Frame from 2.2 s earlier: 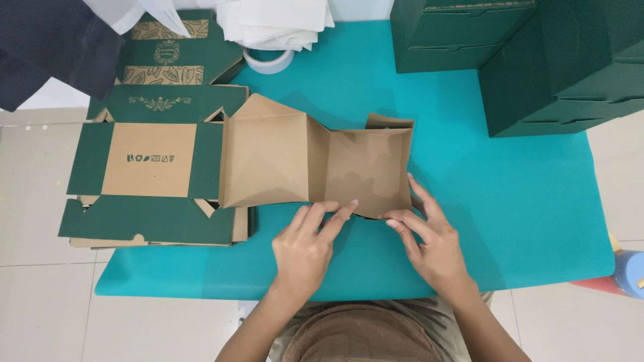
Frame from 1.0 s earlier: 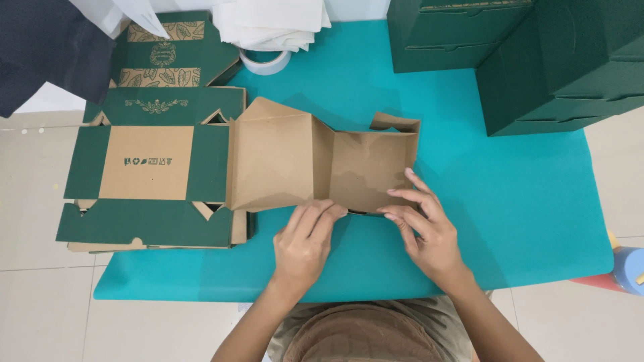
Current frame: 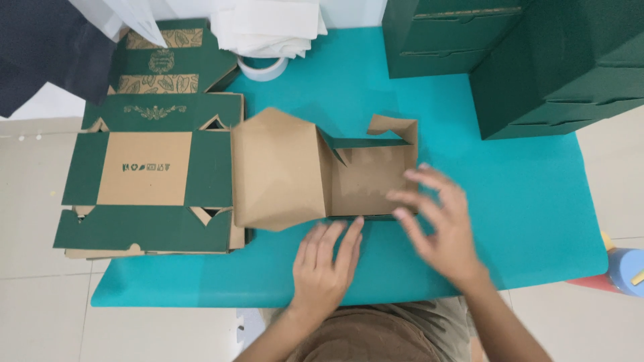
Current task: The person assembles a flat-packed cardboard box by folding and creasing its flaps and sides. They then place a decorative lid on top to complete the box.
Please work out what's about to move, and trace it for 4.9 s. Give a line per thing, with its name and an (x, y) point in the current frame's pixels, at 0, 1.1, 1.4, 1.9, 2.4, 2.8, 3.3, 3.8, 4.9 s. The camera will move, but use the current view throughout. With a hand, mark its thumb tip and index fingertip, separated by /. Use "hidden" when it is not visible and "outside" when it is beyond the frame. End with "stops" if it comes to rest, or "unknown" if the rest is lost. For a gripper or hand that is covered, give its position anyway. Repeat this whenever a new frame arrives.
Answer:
green and kraft cardboard box with hinged lid: (332, 173) (382, 154) (388, 168) (388, 172) (382, 173) (385, 173) (392, 174) (396, 174) (390, 174)
left hand: (361, 235)/(359, 220) (312, 152)/(326, 138) (313, 153)/(337, 142) (352, 247)/(337, 203) (343, 224)/(330, 223) (346, 232)/(332, 224) (346, 241)/(346, 226) (347, 244)/(349, 232) (351, 237)/(347, 228)
right hand: (397, 212)/(392, 195) (371, 267)/(362, 229) (346, 279)/(339, 239) (398, 227)/(395, 207) (416, 219)/(415, 219) (420, 221)/(411, 222) (395, 213)/(404, 221) (396, 217)/(405, 226) (381, 232)/(372, 232)

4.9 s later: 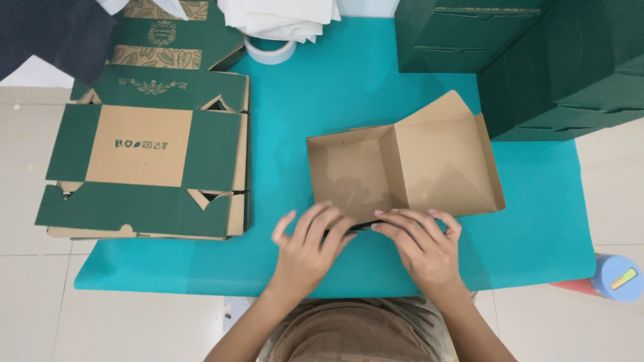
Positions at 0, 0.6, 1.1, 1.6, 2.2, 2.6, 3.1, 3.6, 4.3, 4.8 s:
green and kraft cardboard box with hinged lid: (396, 169) (396, 171) (395, 171) (400, 177) (401, 177) (399, 177) (397, 179) (398, 178) (375, 169) (354, 191)
left hand: (351, 231)/(349, 221) (326, 236)/(325, 238) (329, 232)/(327, 233) (334, 232)/(333, 233) (339, 230)/(348, 227) (340, 238)/(346, 236) (344, 234)/(340, 241) (356, 241)/(359, 242) (322, 219)/(302, 187) (318, 214)/(296, 178)
right hand: (383, 227)/(374, 227) (388, 222)/(373, 224) (386, 218)/(375, 224) (395, 224)/(378, 231) (386, 227)/(374, 229) (396, 227)/(371, 227) (389, 229)/(375, 232) (390, 234)/(366, 227) (420, 206)/(399, 214) (414, 213)/(406, 181)

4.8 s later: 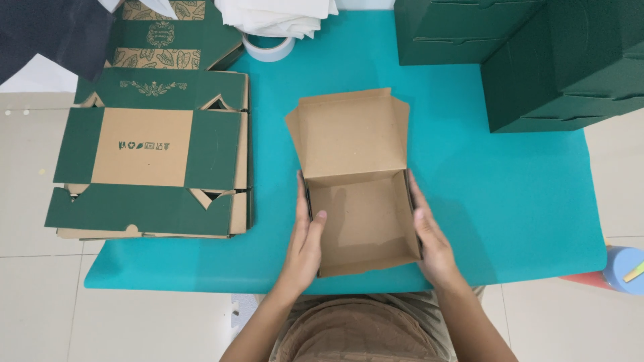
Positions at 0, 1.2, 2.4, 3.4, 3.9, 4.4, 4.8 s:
green and kraft cardboard box with hinged lid: (356, 185) (364, 175) (369, 204) stops
left hand: (320, 209)/(297, 174) (295, 121)/(305, 86) (293, 216)/(310, 204) (308, 237)/(309, 214) (309, 239)/(307, 215) (305, 255)/(313, 244) (326, 255)/(328, 238)
right hand: (417, 206)/(409, 174) (443, 119)/(432, 67) (438, 222)/(445, 221) (428, 243)/(428, 224) (431, 243)/(425, 223) (443, 246)/(433, 239) (426, 250)/(420, 236)

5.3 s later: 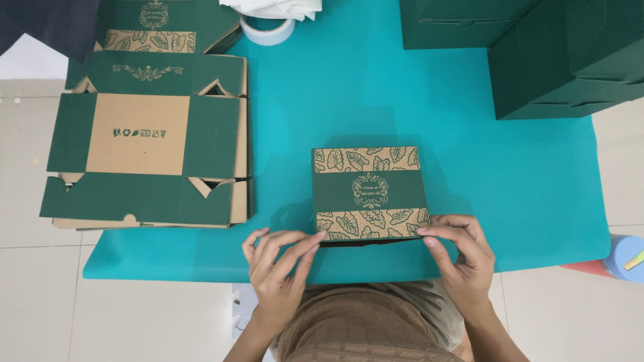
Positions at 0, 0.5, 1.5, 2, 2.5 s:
left hand: (313, 241)/(321, 235) (320, 245)/(325, 239) (325, 247)/(327, 235) (315, 240)/(336, 246) (361, 194)/(354, 147)
right hand: (427, 237)/(424, 230) (427, 239)/(426, 231) (410, 251)/(419, 232) (410, 240)/(411, 236) (373, 196)/(391, 144)

